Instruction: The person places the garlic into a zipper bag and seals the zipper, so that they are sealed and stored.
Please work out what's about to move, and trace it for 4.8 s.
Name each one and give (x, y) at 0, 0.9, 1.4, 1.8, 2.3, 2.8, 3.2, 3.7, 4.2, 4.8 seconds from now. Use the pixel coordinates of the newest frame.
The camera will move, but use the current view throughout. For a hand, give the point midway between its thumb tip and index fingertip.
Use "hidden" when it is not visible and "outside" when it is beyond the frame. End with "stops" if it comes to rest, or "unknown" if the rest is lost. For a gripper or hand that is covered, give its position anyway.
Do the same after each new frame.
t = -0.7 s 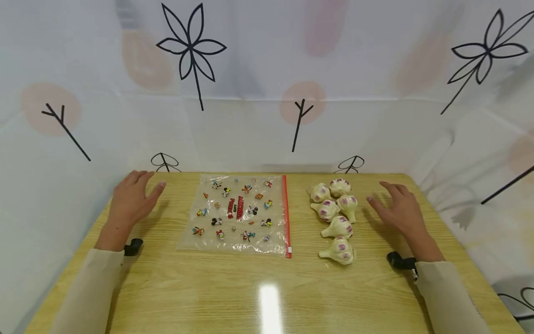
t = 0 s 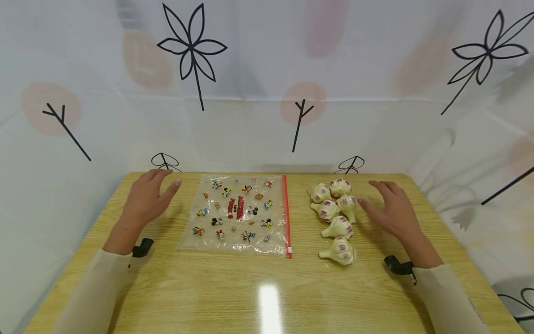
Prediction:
left hand: (181, 178) (205, 182) (219, 190) (229, 195) (239, 202) (251, 212) (258, 220) (270, 236) (281, 254) (279, 259)
right hand: (373, 192) (364, 197) (360, 203) (354, 206) (345, 212) (331, 223) (323, 231) (308, 242) (301, 242) (300, 232)

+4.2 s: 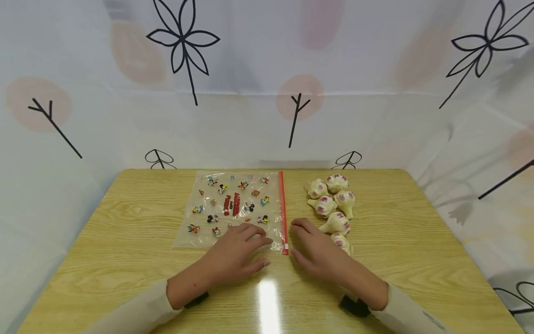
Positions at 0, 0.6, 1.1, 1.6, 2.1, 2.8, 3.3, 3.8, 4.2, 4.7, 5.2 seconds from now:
left hand: (278, 252) (275, 257) (274, 257) (277, 253) (291, 251) (294, 247) (291, 241) (284, 245) (284, 243) (282, 241) (277, 240)

